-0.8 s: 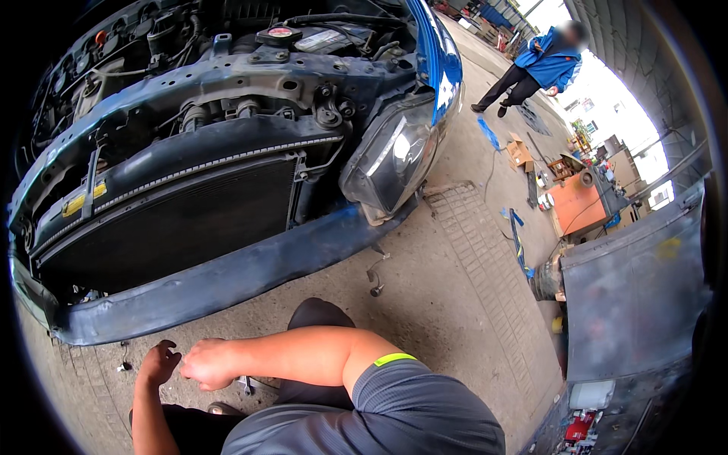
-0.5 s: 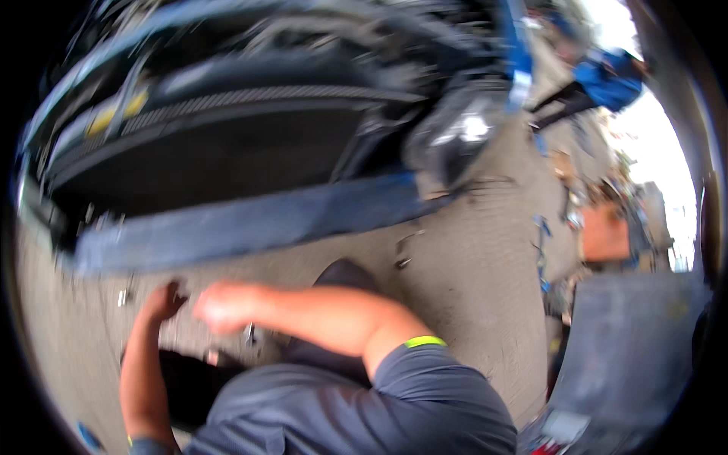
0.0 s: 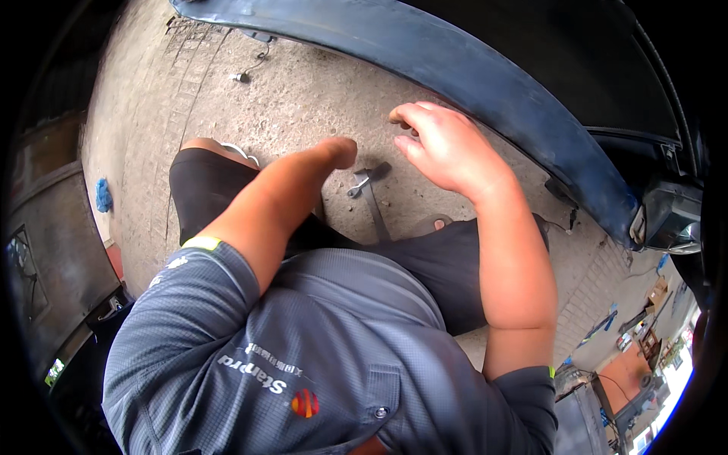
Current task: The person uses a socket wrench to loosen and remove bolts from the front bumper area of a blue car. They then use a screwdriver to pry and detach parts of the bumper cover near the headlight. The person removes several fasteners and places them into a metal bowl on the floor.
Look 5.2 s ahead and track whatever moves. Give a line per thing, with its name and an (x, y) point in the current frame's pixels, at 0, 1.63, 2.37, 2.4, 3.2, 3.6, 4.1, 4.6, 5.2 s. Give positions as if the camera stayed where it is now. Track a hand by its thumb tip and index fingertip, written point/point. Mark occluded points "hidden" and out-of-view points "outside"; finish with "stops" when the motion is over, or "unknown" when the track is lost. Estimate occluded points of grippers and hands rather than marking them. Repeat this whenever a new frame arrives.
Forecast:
metal ratchet socket wrench: (359, 187) (395, 101) (369, 115) (368, 116) (392, 112) (390, 114) (520, 127) (695, 215) (650, 127)
left hand: (345, 159)/(346, 159) (381, 112)/(384, 93) unknown
right hand: (405, 138)/(403, 116) (397, 127)/(394, 116) (377, 132)/(370, 115) (376, 132)/(369, 115) (393, 127)/(388, 109) (392, 128)/(388, 110) (498, 143)/(515, 107) (665, 188)/(687, 197) (607, 116)/(638, 115)

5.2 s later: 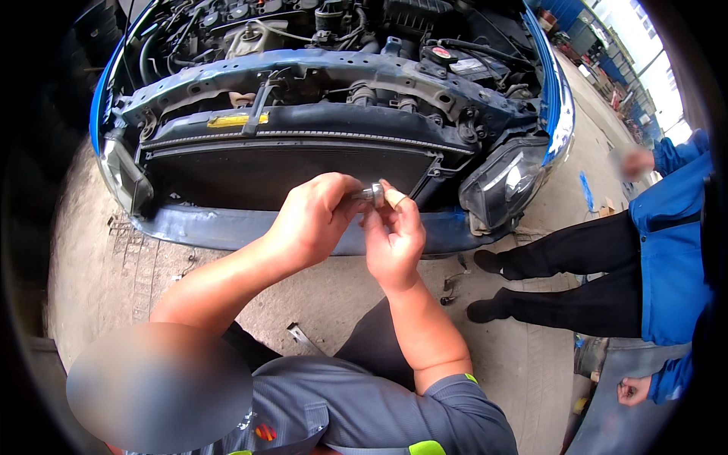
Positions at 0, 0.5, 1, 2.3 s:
metal ratchet socket wrench: (377, 196) (355, 216) (354, 259) (516, 93)
small silver socket: (363, 195) (346, 209) (329, 238) hidden
left hand: (362, 198)/(359, 192) (353, 221)/(347, 241) (333, 266)/(329, 266) (513, 96)/(499, 107)
right hand: (366, 209)/(377, 191) (363, 224)/(361, 204) (366, 285)/(369, 259) (525, 94)/(517, 92)

